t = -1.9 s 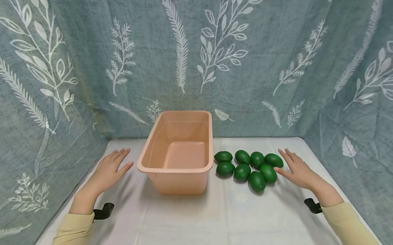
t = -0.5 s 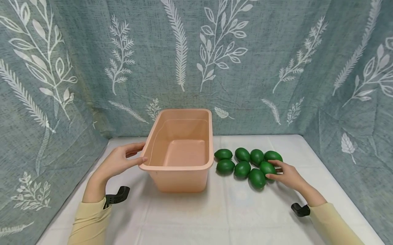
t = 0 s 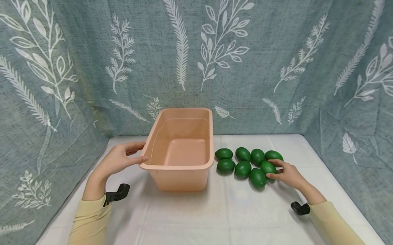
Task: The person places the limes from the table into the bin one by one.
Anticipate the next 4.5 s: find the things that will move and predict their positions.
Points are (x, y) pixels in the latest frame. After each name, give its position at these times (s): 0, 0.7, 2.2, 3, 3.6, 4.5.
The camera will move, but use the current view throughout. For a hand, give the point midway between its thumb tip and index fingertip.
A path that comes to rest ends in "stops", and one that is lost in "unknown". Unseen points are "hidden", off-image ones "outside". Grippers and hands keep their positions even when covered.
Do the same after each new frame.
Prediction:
green lime: (268, 169) (272, 166) (237, 128) (197, 124) (172, 160) (172, 160)
right hand: (257, 165) (261, 161) (227, 124) (190, 120) (176, 123) (217, 126)

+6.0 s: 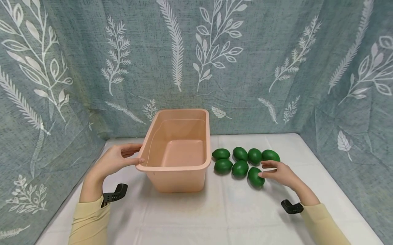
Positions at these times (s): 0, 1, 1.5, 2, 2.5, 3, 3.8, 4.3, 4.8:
green lime: (256, 178) (256, 176) (256, 160) (240, 142) (218, 132) (196, 128) (184, 163) (184, 163) hidden
right hand: (250, 166) (247, 169) (248, 155) (233, 139) (211, 128) (191, 124) (181, 123) (209, 128) (237, 137)

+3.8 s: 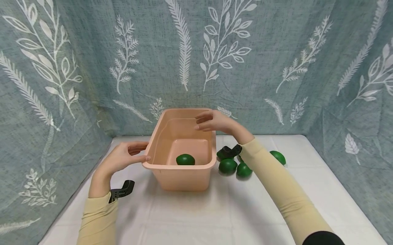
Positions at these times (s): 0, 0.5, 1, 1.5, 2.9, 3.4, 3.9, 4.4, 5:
green lime: (278, 158) (278, 158) (278, 158) (278, 158) (276, 158) (278, 157) (275, 146) (259, 130) (231, 119)
right hand: (188, 122) (215, 128) (243, 137) (263, 142) (265, 154) (267, 152) (265, 143) (250, 127) (223, 116)

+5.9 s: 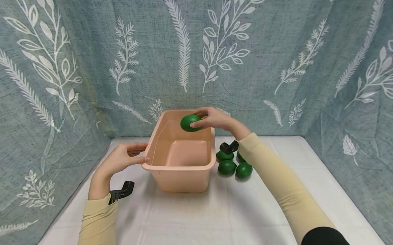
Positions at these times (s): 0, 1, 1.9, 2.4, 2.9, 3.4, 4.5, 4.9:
green lime: (191, 123) (174, 157) stops
green lime: (259, 159) (259, 159) (259, 159) (259, 159) (259, 158) (259, 159) (259, 145) (250, 136)
right hand: (184, 120) (215, 125) (245, 140) (252, 148) (249, 153) (248, 154) (249, 141) (240, 132)

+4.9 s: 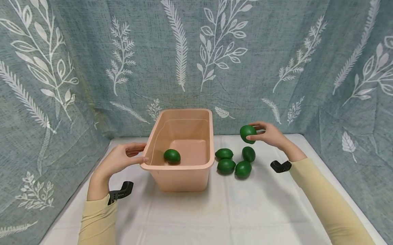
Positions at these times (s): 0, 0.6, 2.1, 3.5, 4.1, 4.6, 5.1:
green lime: (248, 134) (232, 125) (197, 142) stops
right hand: (238, 131) (222, 121) (180, 117) (235, 135) (245, 143) (241, 147) (238, 150)

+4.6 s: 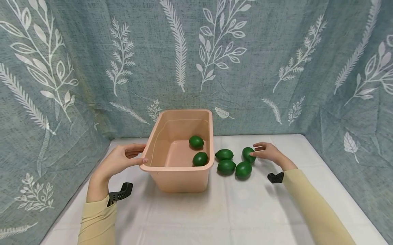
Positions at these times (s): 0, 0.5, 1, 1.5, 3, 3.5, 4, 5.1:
green lime: (249, 154) (248, 155) (250, 155) (255, 152) (233, 127) (211, 121) (195, 124) (167, 165)
right hand: (242, 148) (238, 151) (240, 151) (245, 148) (223, 123) (202, 117) (185, 121) (207, 125)

